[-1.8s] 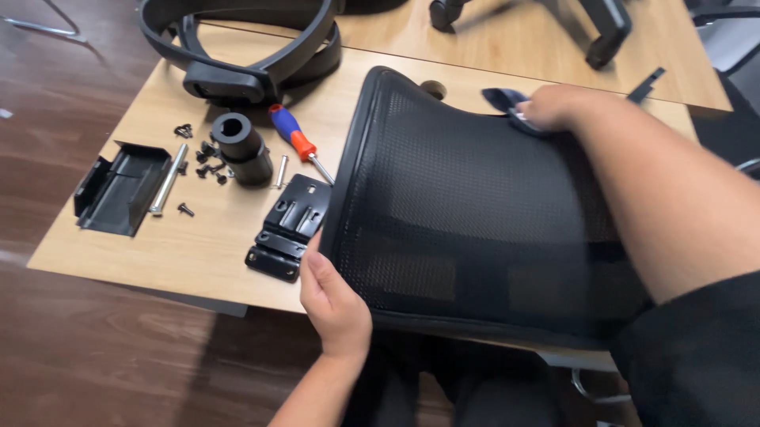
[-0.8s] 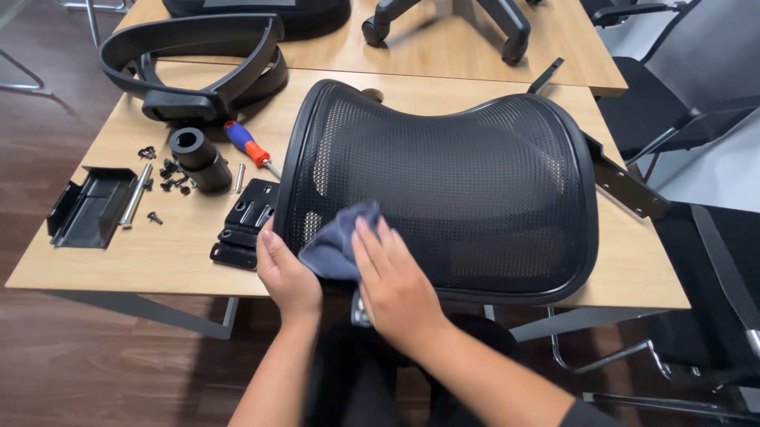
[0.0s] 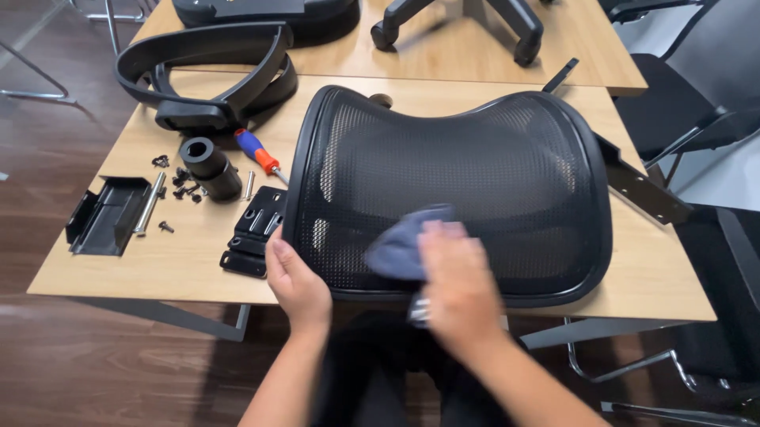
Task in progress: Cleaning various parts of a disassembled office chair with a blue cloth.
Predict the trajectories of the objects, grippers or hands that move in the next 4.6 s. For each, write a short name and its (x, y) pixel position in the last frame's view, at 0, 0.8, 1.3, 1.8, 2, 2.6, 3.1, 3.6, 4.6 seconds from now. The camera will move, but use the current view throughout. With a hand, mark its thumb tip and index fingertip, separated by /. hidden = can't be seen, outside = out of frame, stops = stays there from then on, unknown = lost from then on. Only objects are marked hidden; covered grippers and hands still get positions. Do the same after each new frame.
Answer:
blue cloth: (406, 246) (485, 195) (484, 201) (413, 253) (419, 269) (458, 248) (416, 291) (482, 274) (404, 293)
black mesh chair backrest: (449, 199) (433, 173) stops
black plastic cylinder sleeve: (211, 170) (211, 170) (203, 162) (387, 249) (396, 249) (432, 311) (425, 306) (418, 302) hidden
left hand: (276, 242)/(289, 223) (234, 179)/(157, 165) (232, 175)/(185, 158) (403, 276)/(391, 219) (389, 261)/(409, 251) (413, 283)/(441, 273) (391, 275)/(419, 257) (399, 258)/(444, 276) (374, 241)/(420, 245)
right hand: (436, 282)/(429, 232) (494, 230)/(503, 193) (502, 232)/(501, 198) (422, 279)/(430, 226) (411, 314)/(434, 264) (465, 226)/(427, 228) (426, 289)/(425, 257) (507, 242)/(469, 242) (420, 300)/(425, 247)

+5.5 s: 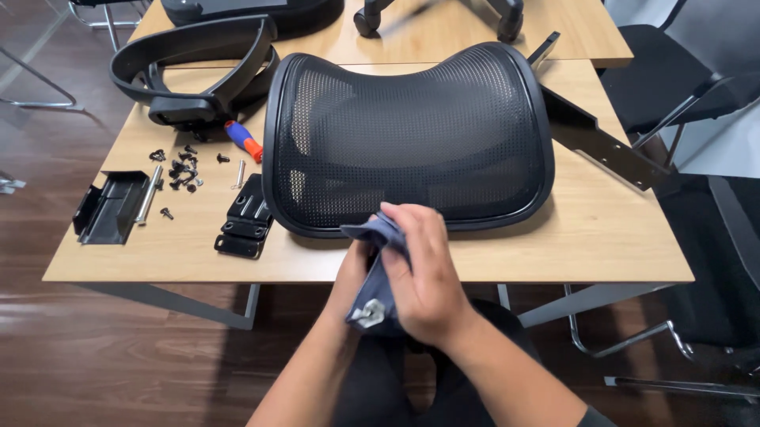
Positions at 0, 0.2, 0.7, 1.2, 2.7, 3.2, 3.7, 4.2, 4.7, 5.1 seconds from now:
blue cloth: (378, 267) (402, 243) (449, 253) (403, 265) (467, 223) (413, 245) (463, 224) (414, 240) (446, 227) (408, 251)
black plastic cylinder sleeve: hidden (393, 314) (388, 257) hidden (410, 275) (394, 260) (407, 272) (399, 271) (420, 268) (394, 276)
left hand: (366, 224)/(397, 223) (383, 232)/(415, 238) (352, 216)/(403, 231) (382, 225)/(408, 221) (391, 224)/(425, 229) (368, 211)/(398, 210) (394, 226)/(426, 229) (384, 221)/(421, 227) (403, 229)/(419, 217) (385, 221)/(415, 223)
right hand: (391, 249)/(387, 207) (420, 208)/(417, 221) (488, 219)/(435, 215) (423, 228)/(405, 210) (499, 181)/(467, 185) (427, 221)/(405, 208) (485, 178)/(459, 194) (422, 204)/(416, 211) (467, 179)/(444, 192) (416, 220)/(412, 217)

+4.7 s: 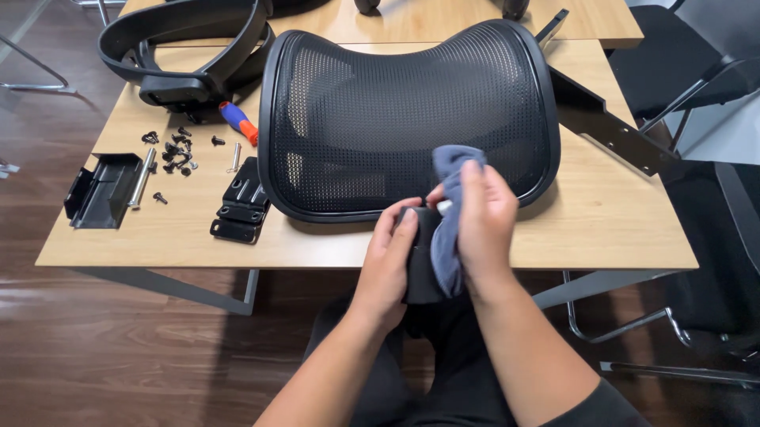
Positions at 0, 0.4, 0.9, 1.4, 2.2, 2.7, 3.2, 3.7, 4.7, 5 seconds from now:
blue cloth: (450, 213) (412, 237) (455, 221) (411, 252) (421, 304) (402, 297) (370, 281) (357, 254) (432, 152) (363, 222)
black plastic cylinder sleeve: (423, 255) (396, 264) (402, 248) (393, 271) (383, 225) (328, 236) (152, 189) (180, 187) stops
black rectangular plastic cover: (103, 191) (103, 191) (103, 191) (103, 191) (103, 191) (103, 191) (103, 191) (103, 191) (341, 167) (389, 169)
left hand: (405, 215)/(422, 203) (387, 207)/(418, 209) (378, 209)/(415, 220) (381, 208)/(411, 204) (382, 214)/(367, 180) (351, 262)/(309, 184) (174, 190)/(111, 157) (156, 185)/(85, 167) (290, 170)/(339, 166) (344, 182)/(394, 184)
right hand: (472, 163)/(448, 177) (419, 206)/(415, 202) (484, 175)/(462, 184) (414, 204)/(408, 207) (399, 266)/(394, 231) (385, 258)/(382, 229) (377, 244)/(362, 221) (369, 236)/(364, 220) (426, 157)/(446, 112) (357, 267)/(357, 215)

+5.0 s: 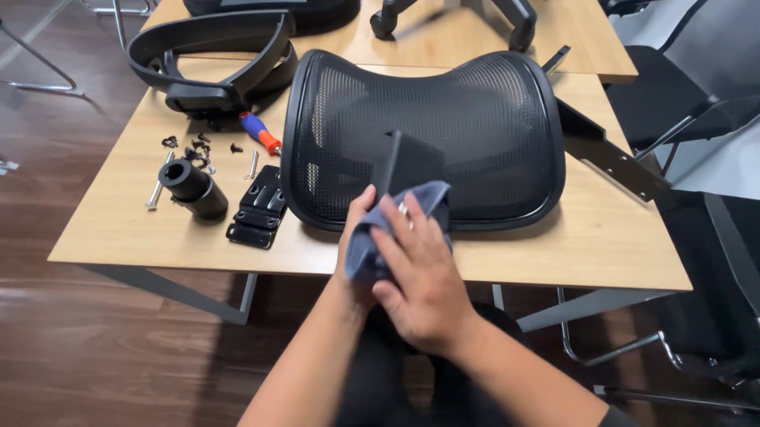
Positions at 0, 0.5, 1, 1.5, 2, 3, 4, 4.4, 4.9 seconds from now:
blue cloth: (389, 228) (445, 178) (519, 188) (450, 186) (509, 223) (477, 157) (465, 195) (488, 208) (522, 209)
black rectangular plastic cover: (411, 178) (444, 248) (441, 250) (450, 265) (429, 245) (433, 251) (429, 275) (438, 290) (446, 290)
left hand: (369, 189)/(417, 193) (417, 230)/(455, 233) (406, 238)/(451, 242) (421, 247)/(461, 246) (399, 238)/(445, 239) (406, 245)/(443, 244) (400, 257)/(449, 260) (405, 263)/(448, 280) (422, 274)/(455, 273)
right hand: (381, 271)/(384, 220) (446, 180)/(446, 185) (542, 149)/(507, 161) (448, 191)/(450, 186) (557, 195)/(520, 204) (481, 154)/(476, 179) (467, 193)/(460, 197) (478, 184)/(466, 203) (528, 173)/(508, 189)

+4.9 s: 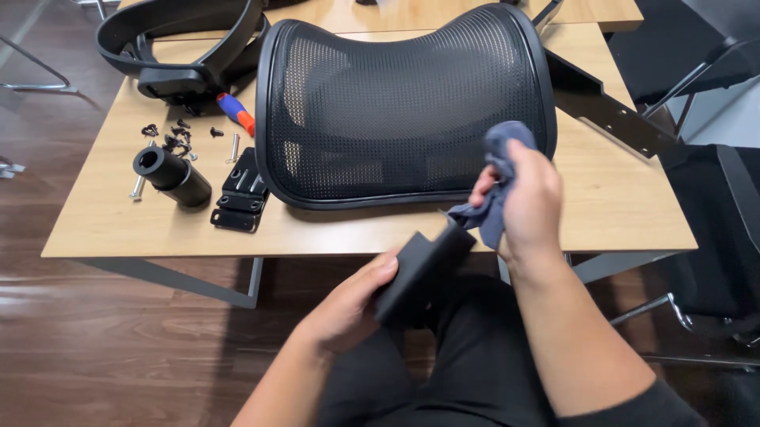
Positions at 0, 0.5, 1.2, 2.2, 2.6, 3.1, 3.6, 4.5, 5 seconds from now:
blue cloth: (495, 184) (413, 243) (448, 237) (408, 102) (332, 52) (380, 44) (364, 32) (492, 23) outside
black mesh chair backrest: (405, 115) (405, 115) (405, 115) (405, 115) (405, 115) (405, 115) (405, 115) (396, 96) (386, 13)
black rectangular plastic cover: (424, 273) (396, 225) (367, 213) (362, 98) (315, 108) (134, 166) (157, 216) (138, 234) (138, 234)
left hand: (395, 259)/(432, 255) (387, 247)/(401, 219) (331, 218)/(389, 207) (314, 78)/outside outside (58, 96)/outside (120, 166)/(70, 142) (301, 42)/(311, 70) outside
right hand: (499, 145)/(480, 163) (417, 266)/(398, 239) (473, 206)/(446, 183) (429, 28)/(388, 39) (333, 19)/(324, 14) (386, 1)/(373, 16) outside/(364, 3) (479, 1)/(483, 17) outside

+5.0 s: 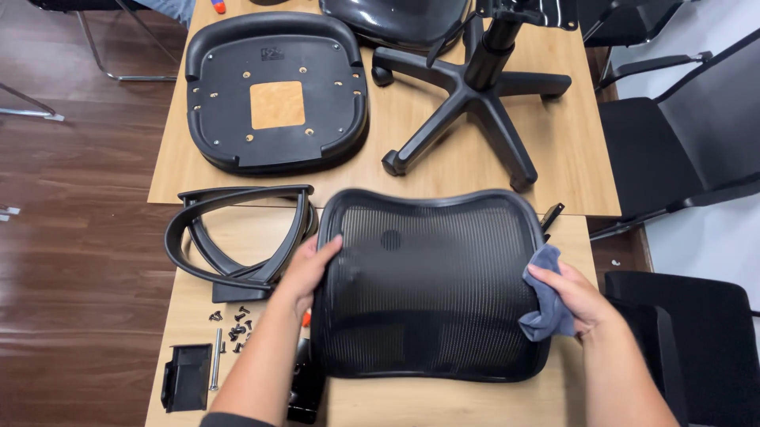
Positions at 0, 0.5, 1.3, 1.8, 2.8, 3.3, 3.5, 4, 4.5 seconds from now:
blue cloth: (545, 299) (579, 242) (563, 224) (480, 157) (388, 102) (436, 86) (472, 191) (559, 337) (564, 379)
black mesh chair backrest: (430, 287) (462, 197) (468, 166) (421, 103) (369, 65) (344, 87) (330, 98) (279, 142) (279, 142)
black chair seat with wooden square patch: (277, 97) (285, 95) (281, 91) (226, 51) (233, 83) (275, 93) (326, 117) (431, 256) (443, 336)
left hand: (338, 239)/(345, 237) (302, 142)/(307, 160) (281, 125)/(285, 118) (236, 116)/(235, 98) (228, 173)/(229, 158) (261, 203)/(273, 190) (313, 233)/(322, 220) (263, 313)/(293, 289) (351, 366)/(320, 341)
right hand: (532, 268)/(522, 267) (571, 200)/(570, 196) (561, 187)/(561, 188) (476, 130)/(480, 126) (384, 80)/(385, 85) (419, 88)/(419, 100) (476, 138)/(451, 144) (545, 287)/(518, 281) (543, 346)/(529, 334)

